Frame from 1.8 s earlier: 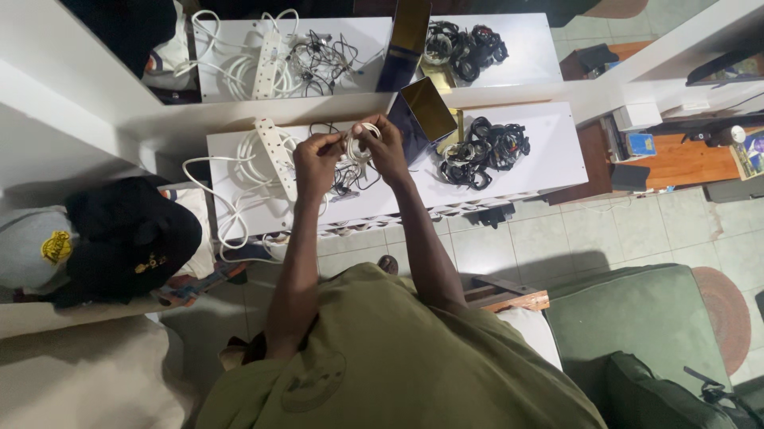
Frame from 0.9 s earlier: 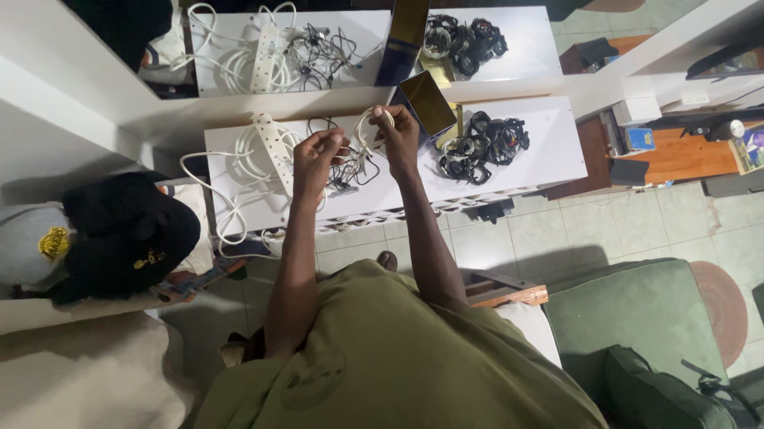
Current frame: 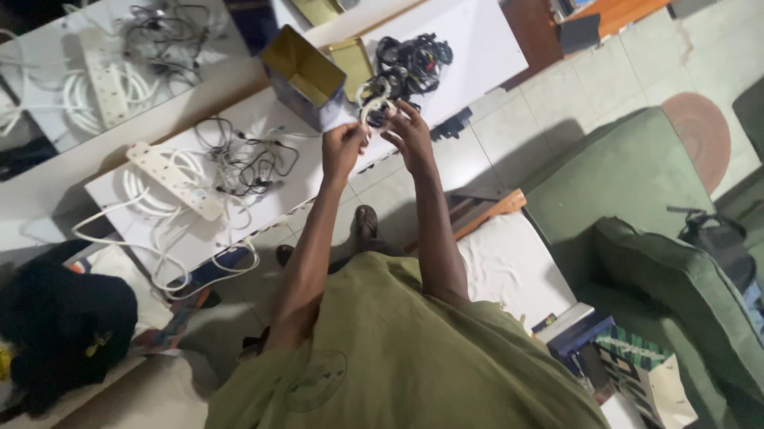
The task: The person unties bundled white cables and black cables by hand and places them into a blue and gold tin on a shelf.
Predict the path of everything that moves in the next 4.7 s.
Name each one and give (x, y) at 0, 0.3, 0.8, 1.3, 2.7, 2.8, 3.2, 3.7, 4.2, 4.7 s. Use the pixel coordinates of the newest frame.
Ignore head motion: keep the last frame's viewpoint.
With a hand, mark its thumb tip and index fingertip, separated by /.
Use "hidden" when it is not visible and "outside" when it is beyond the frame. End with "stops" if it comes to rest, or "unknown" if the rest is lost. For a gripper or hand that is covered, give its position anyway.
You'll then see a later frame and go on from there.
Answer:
thick white coiled cable: (375, 113) (377, 81) (359, 89) stops
thin grey cable with blue tip: (284, 133) (284, 133) (284, 133) (284, 133) (232, 104) (228, 107) (218, 131) (232, 107) (247, 100) (238, 104)
left hand: (368, 128)/(371, 132) (372, 91)/(375, 95) (323, 121)/(324, 116) (252, 143)/(246, 142) (217, 146)/(216, 145) (221, 153)/(218, 155) (186, 153)/(185, 151) (205, 151)/(200, 141) (219, 141)/(213, 133) (197, 136)/(210, 142)
right hand: (391, 115)/(394, 104) (393, 105)/(397, 95) (331, 122)/(328, 123) (265, 174)/(253, 160) (206, 132)/(196, 124) (207, 136)/(200, 126) (206, 148)/(208, 161) (216, 113)/(213, 129) (228, 104)/(220, 120) (226, 124)/(231, 133)

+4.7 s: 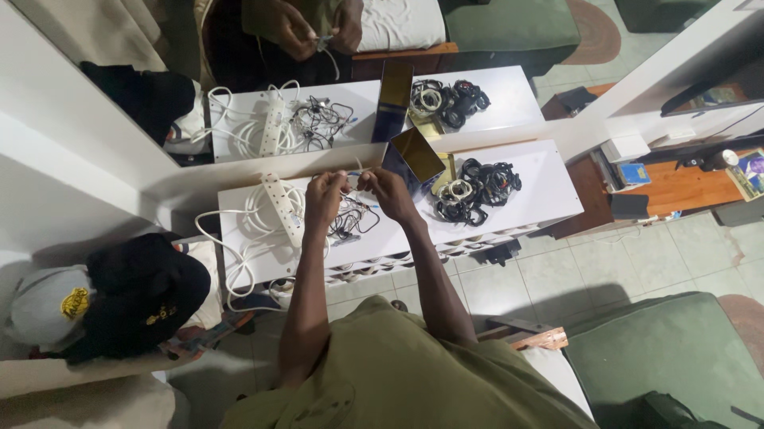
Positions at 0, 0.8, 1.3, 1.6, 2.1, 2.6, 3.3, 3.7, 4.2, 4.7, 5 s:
thin grey cable with blue tip: (355, 174) (350, 172) (346, 176) (356, 176) (354, 168) (351, 173) (353, 184) (356, 193) (349, 190) (352, 189) (360, 188)
left hand: (342, 176)/(347, 184) (345, 175)/(346, 171) (344, 182)/(339, 170) (342, 188)/(339, 177) (352, 185)/(353, 179) (345, 184)/(341, 182) (342, 183)/(341, 185) (349, 189)/(353, 175) (338, 188)/(338, 181) (339, 191)/(344, 182) (355, 189)/(352, 179)
right hand: (368, 174)/(363, 183) (364, 166)/(354, 172) (358, 174)/(357, 178) (368, 169)/(363, 170) (365, 168)/(358, 173) (355, 175)/(354, 185) (369, 174)/(359, 188) (362, 177)/(355, 197) (355, 184)/(352, 198) (355, 177)/(352, 179) (360, 175)/(360, 177)

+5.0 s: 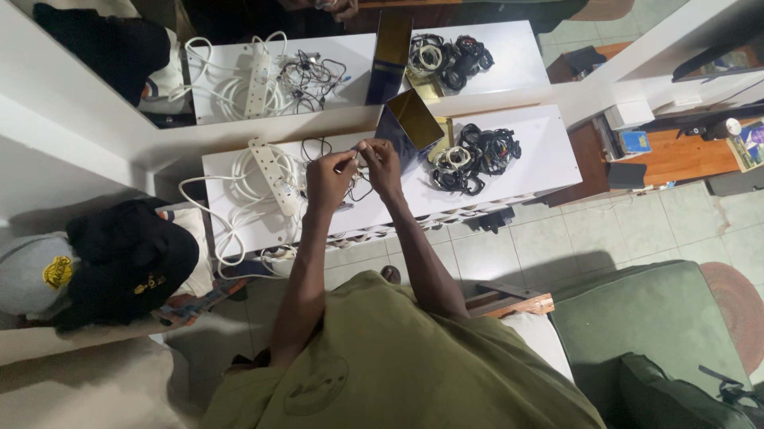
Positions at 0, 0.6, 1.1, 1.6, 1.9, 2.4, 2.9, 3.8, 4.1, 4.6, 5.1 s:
thin grey cable with blue tip: (358, 157) (347, 161) (363, 164) (452, 182) (460, 158) hidden hidden hidden hidden hidden hidden
thin black cable: (356, 186) (356, 186) (356, 186) (356, 186) (356, 186) (356, 186) (330, 171) (337, 160) (342, 121) (343, 143) (344, 152)
left hand: (355, 161)/(352, 150) (346, 156)/(337, 155) (360, 173)/(346, 150) (443, 179)/(441, 181) (457, 157)/(459, 161) (390, 177)/(389, 176) (341, 185)/(334, 189) (341, 125)/(334, 137) (297, 110)/(301, 128) (356, 172)/(341, 149) (345, 149)/(328, 131)
right hand: (360, 145)/(360, 147) (351, 159)/(346, 156) (374, 158)/(367, 159) (458, 177)/(456, 177) (481, 178)/(482, 174) (387, 188)/(383, 186) (344, 189)/(335, 176) (332, 164)/(332, 159) (350, 141)/(343, 143) (362, 116)/(350, 117) (338, 150)/(331, 130)

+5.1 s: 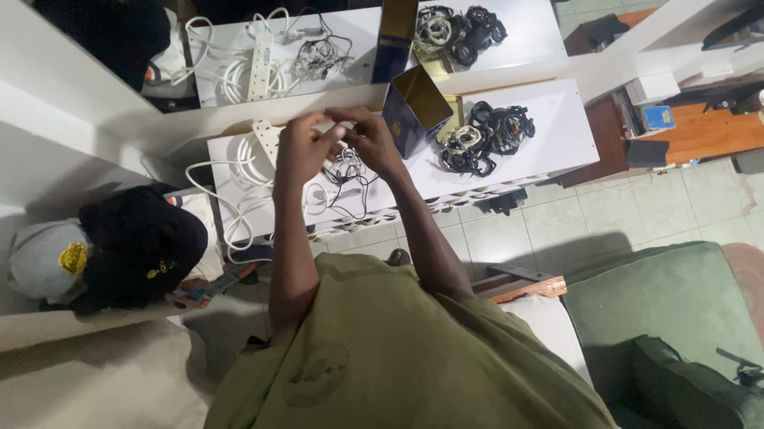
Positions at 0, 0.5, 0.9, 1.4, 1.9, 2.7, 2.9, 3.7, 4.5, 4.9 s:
thin black cable: (344, 133) (363, 115) (354, 137) (349, 122) (346, 129) (354, 127) (336, 143) (354, 139) (355, 135) (359, 130)
left hand: (344, 131)/(326, 111) (328, 128)/(324, 123) (362, 157)/(351, 164) (341, 121)/(353, 133) (346, 131)/(334, 147) (357, 152)/(355, 155) (337, 145)/(333, 141) (346, 145)/(340, 124) (357, 150)/(356, 151) (368, 154)/(363, 148)
right hand: (336, 131)/(329, 110) (392, 105)/(372, 113) (354, 128)/(344, 125) (360, 118)/(336, 111) (351, 128)/(340, 125) (354, 123)/(346, 105) (344, 137)/(344, 145) (368, 118)/(360, 138) (371, 119)/(360, 138) (379, 117)/(365, 133)

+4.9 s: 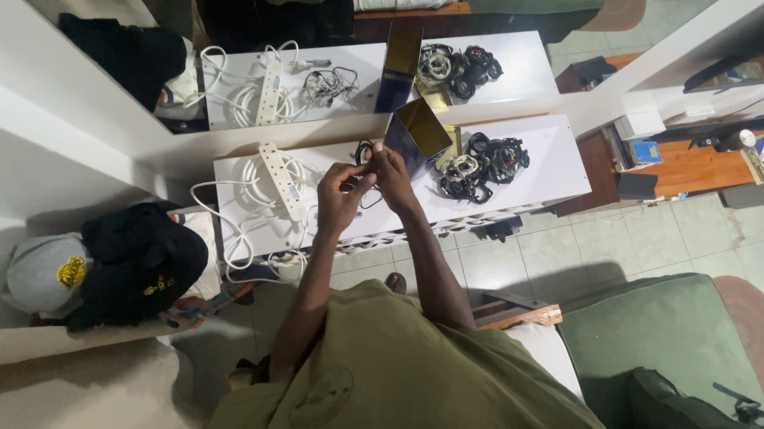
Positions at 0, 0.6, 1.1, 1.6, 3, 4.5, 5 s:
thin black cable: (364, 156) (350, 168) (350, 175) (356, 163) (359, 158) (357, 163) (349, 176)
left hand: (371, 179)/(366, 173) (351, 170)/(342, 155) (356, 183)/(345, 178) (315, 172)/(322, 158) (341, 176)/(326, 152) (342, 177)/(338, 172) (329, 176)/(333, 161)
right hand: (382, 144)/(368, 159) (359, 155)/(352, 175) (359, 156)/(360, 178) (362, 157)/(366, 162) (369, 147)/(360, 151) (372, 149)/(363, 162) (356, 164)/(348, 173)

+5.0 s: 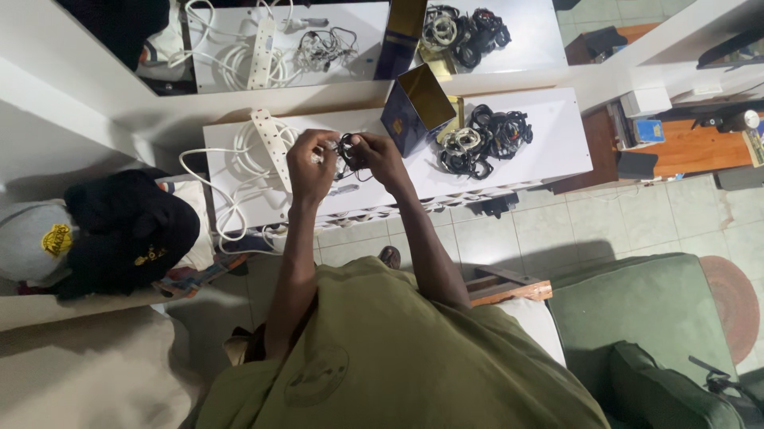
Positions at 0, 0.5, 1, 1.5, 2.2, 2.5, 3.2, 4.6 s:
left hand: (327, 148)/(331, 133) (347, 151)/(344, 136) (324, 132)/(320, 126) (334, 144)/(338, 144) (338, 143)/(333, 138) (362, 157)/(358, 150) (358, 158)/(354, 150) (347, 156)/(347, 146)
right hand: (355, 137)/(346, 146) (359, 135)/(353, 158) (341, 166)/(340, 164) (351, 157)/(353, 153) (357, 147)/(364, 145) (362, 139)/(369, 142) (360, 131)/(362, 157) (359, 130)/(359, 135)

